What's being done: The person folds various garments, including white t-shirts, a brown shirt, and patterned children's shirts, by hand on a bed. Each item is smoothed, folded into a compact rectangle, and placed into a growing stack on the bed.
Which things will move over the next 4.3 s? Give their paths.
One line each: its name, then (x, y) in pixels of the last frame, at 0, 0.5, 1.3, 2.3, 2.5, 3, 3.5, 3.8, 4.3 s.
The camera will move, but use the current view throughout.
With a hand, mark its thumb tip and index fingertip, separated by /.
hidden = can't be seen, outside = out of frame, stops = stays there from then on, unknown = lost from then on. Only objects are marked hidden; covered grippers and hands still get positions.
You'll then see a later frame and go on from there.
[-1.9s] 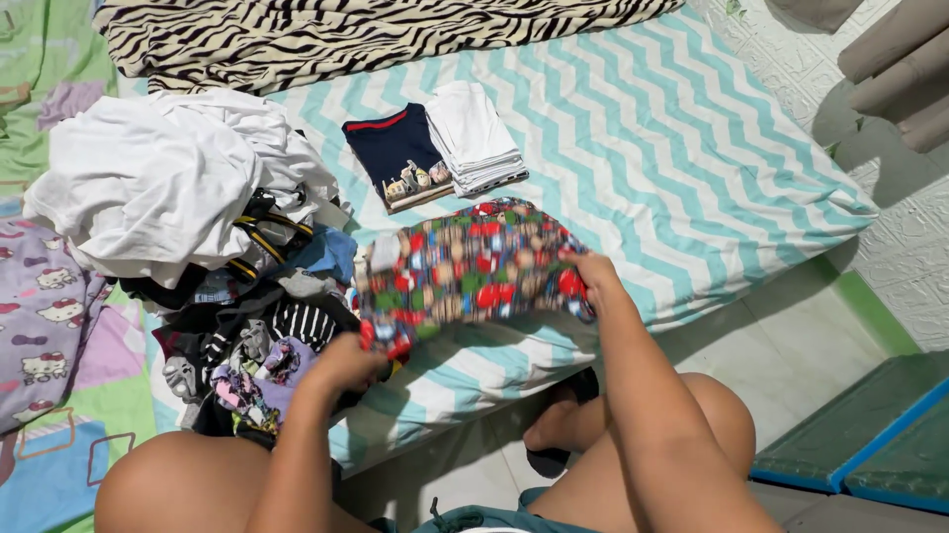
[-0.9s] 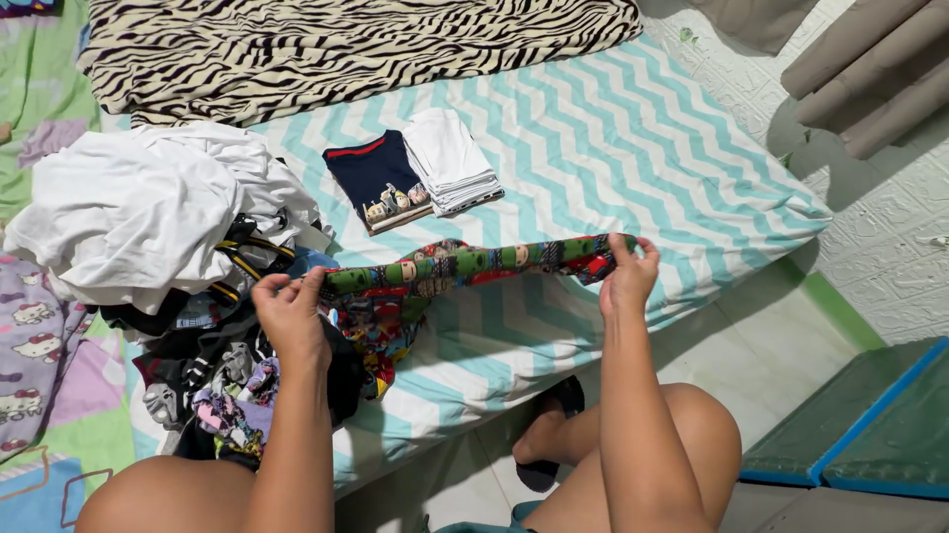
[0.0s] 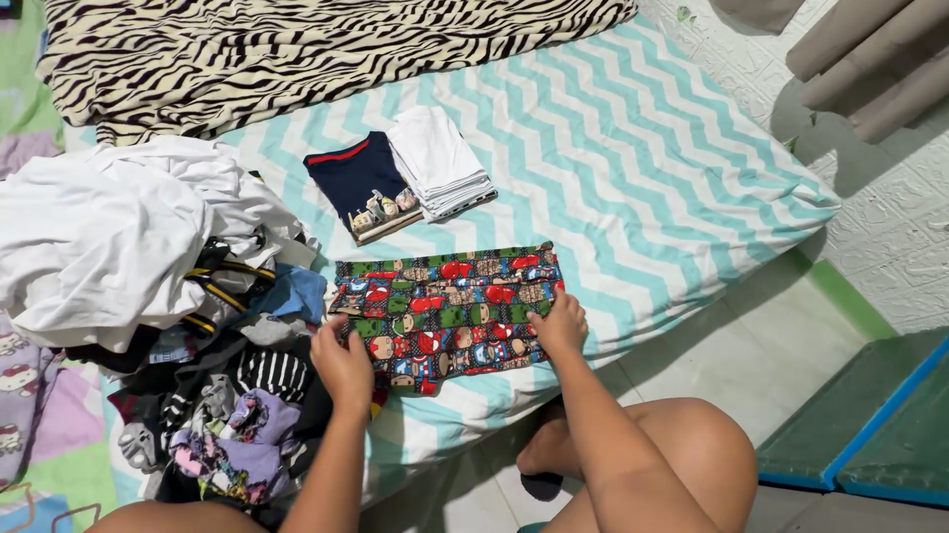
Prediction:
dark superhero-print t-shirt: (448, 314) (453, 311) (455, 290) (392, 295) (392, 299) (368, 252) (420, 321) (402, 286) (363, 191)
left hand: (356, 336)/(343, 322) (352, 350)/(347, 352) (382, 285)/(371, 270) (354, 304)/(346, 290) (355, 319)/(336, 297) (287, 233)/(360, 233) (405, 312)/(395, 306) (395, 296)/(382, 274) (356, 204)/(321, 181)
right hand: (530, 314)/(562, 288) (565, 303)/(573, 306) (557, 264)/(567, 270) (419, 280)/(434, 272) (435, 290)/(458, 288) (409, 294)/(384, 278) (442, 313)/(462, 303) (422, 281)/(422, 267) (385, 193)/(393, 159)

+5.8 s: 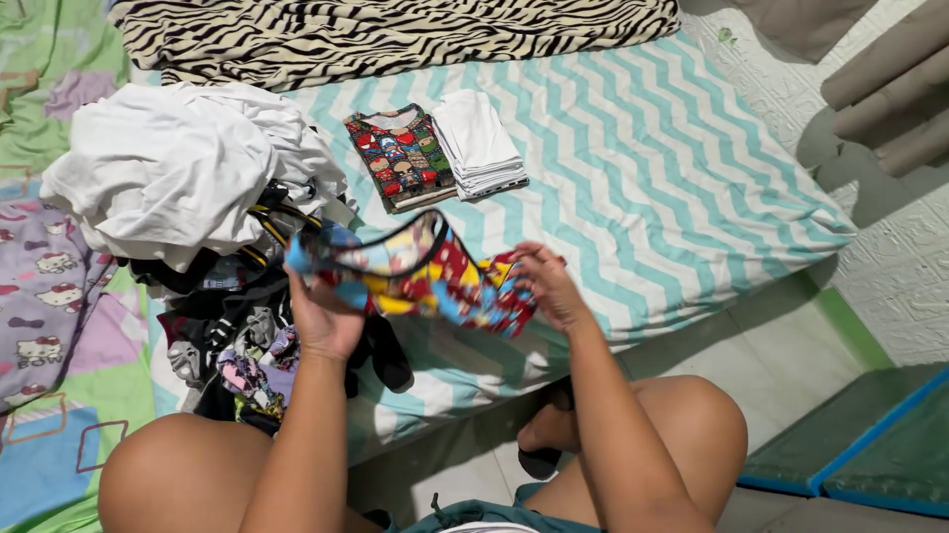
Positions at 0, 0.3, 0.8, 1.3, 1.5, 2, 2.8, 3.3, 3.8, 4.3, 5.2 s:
blue and yellow Iron Man tank top: (418, 277) (444, 314) (468, 281) (488, 309) (484, 230) (476, 294) (474, 251) (478, 308) (495, 249) (481, 134) (485, 130)
left hand: (291, 266)/(330, 242) (357, 319)/(368, 314) (368, 249)/(377, 237) (392, 268)/(395, 258) (372, 240)/(352, 223) (414, 365)/(421, 349) (433, 220)/(430, 187) (446, 334)/(423, 322) (480, 252)/(468, 234) (479, 154)/(449, 128) (418, 211)/(393, 181)
right hand: (527, 262)/(521, 251) (465, 348)/(479, 335) (567, 237)/(561, 230) (577, 238)/(566, 243) (608, 197)/(599, 196) (543, 307)/(550, 307) (528, 235)/(509, 221) (514, 297)/(521, 287) (508, 232)/(505, 222) (504, 143)/(513, 133) (429, 197)/(430, 173)

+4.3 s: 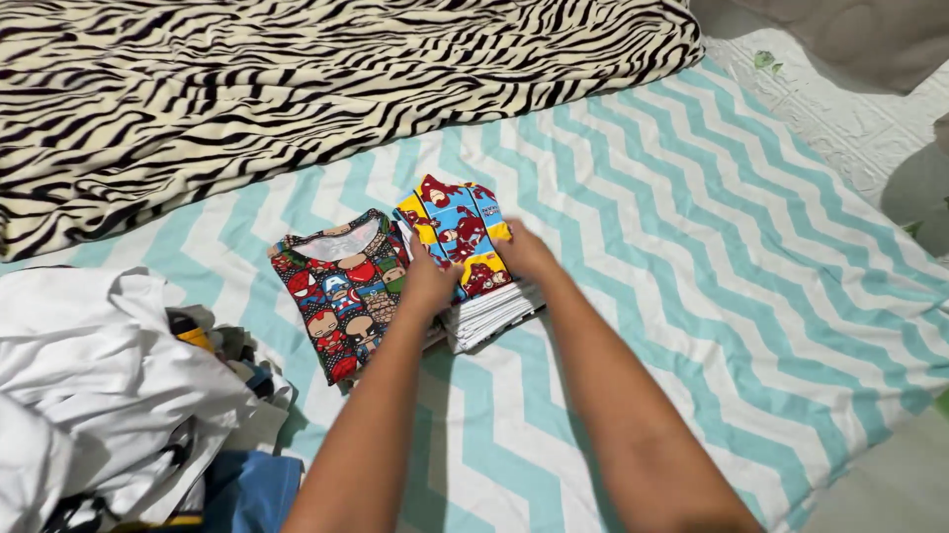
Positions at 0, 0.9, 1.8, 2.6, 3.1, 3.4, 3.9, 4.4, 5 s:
blue and yellow Iron Man tank top: (458, 232) (474, 271) stops
small white tank top: hidden hidden outside outside outside (455, 524) (458, 490) (489, 515) outside
left hand: (457, 262)/(408, 223) (365, 423)/(312, 379) outside outside outside (352, 469)/(335, 451) (320, 459)/(313, 460) outside outside
right hand: (492, 232)/(503, 212) (385, 368)/(381, 330) outside (608, 485)/(599, 444) (527, 514)/(547, 505) (527, 513)/(527, 505) (584, 423)/(576, 425) (602, 495)/(616, 492) outside/(543, 520)

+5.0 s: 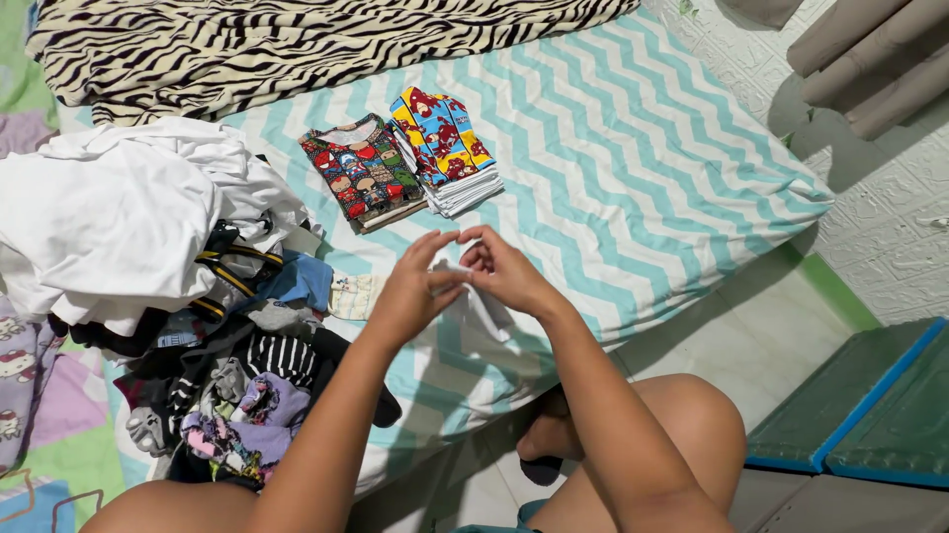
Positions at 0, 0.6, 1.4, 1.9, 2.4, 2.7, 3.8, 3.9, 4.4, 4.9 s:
small white tank top: (474, 289) (482, 296) (473, 269) (433, 75) (429, 126) (432, 129) stops
left hand: (459, 290)/(464, 277) (447, 309)/(446, 288) (440, 253)/(443, 246) (428, 131)/(435, 122) (443, 201)/(421, 177) (431, 219)/(425, 184) (429, 215)/(432, 219) (430, 207)/(435, 222) (440, 223)/(430, 223) (443, 236)/(430, 228)
right hand: (469, 276)/(467, 241) (499, 289)/(478, 271) (520, 251)/(521, 249) (495, 121)/(485, 108) (456, 193)/(428, 162) (453, 188)/(429, 164) (449, 211)/(424, 163) (451, 203)/(426, 162) (456, 198)/(434, 171) (415, 198)/(409, 154)

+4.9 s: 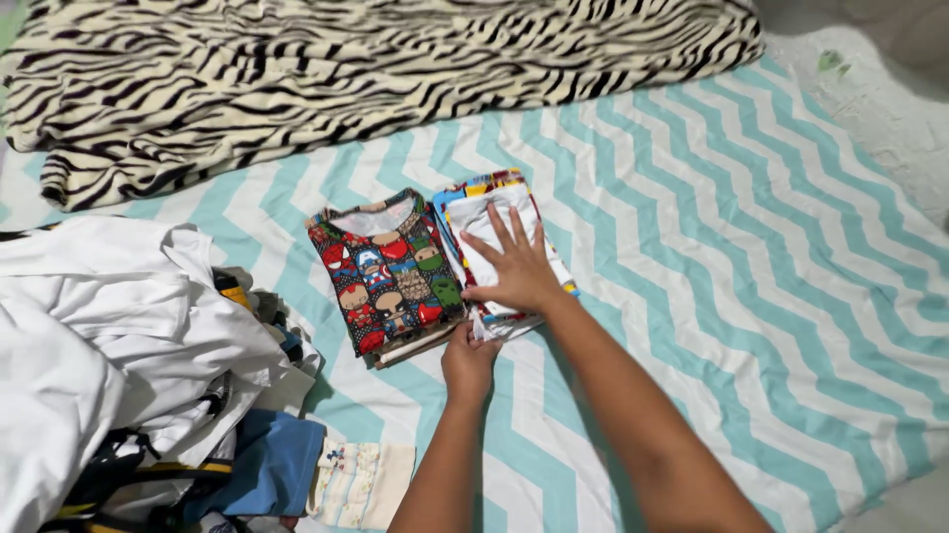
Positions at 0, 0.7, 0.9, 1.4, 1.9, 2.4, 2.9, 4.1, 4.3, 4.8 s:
small white tank top: (82, 348) (82, 348) (102, 325) (409, 527) (507, 496) (488, 492) outside (475, 483) (472, 459) (502, 442)
left hand: (501, 346)/(483, 328) (178, 466)/(150, 443) outside outside outside outside outside (400, 532)/(379, 531) (353, 477)/(351, 482) outside
right hand: (469, 300)/(467, 237) (243, 384)/(203, 351) (92, 470)/(47, 433) outside outside outside outside (558, 481)/(561, 489) (616, 405)/(605, 413) (628, 475)/(646, 482)

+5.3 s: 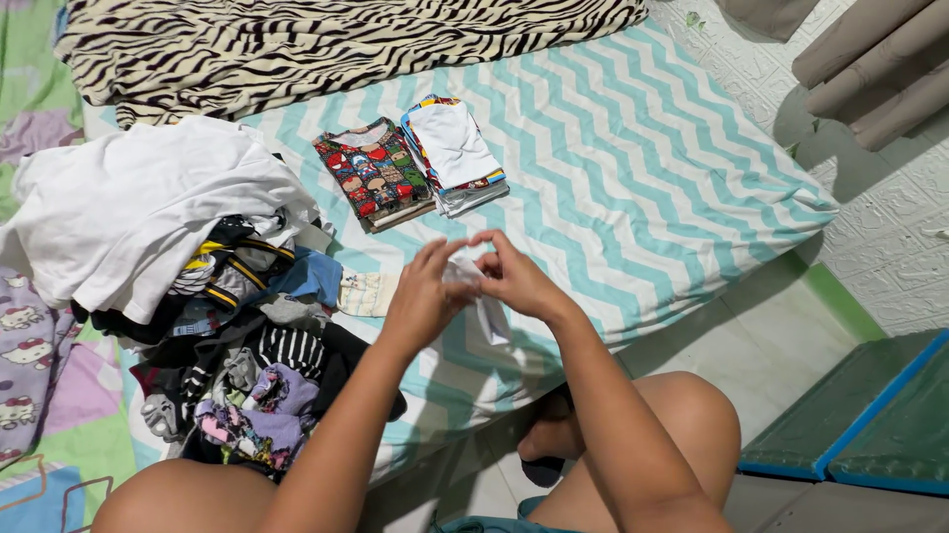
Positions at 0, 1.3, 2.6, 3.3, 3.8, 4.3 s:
small white tank top: (477, 289) (469, 290) (447, 141) stops
white sleeveless shirt: (141, 204) (141, 204) (159, 184) (352, 278) (430, 341) (435, 261)
left hand: (463, 299)/(468, 289) (464, 298)/(457, 287) (236, 218)/(221, 196) (415, 312)/(411, 294) (368, 331)/(344, 321) (342, 228)/(328, 229)
right hand: (485, 283)/(481, 248) (479, 273)/(486, 264) (234, 206)/(218, 184) (432, 275)/(435, 256) (505, 310)/(487, 322) (534, 222)/(527, 217)

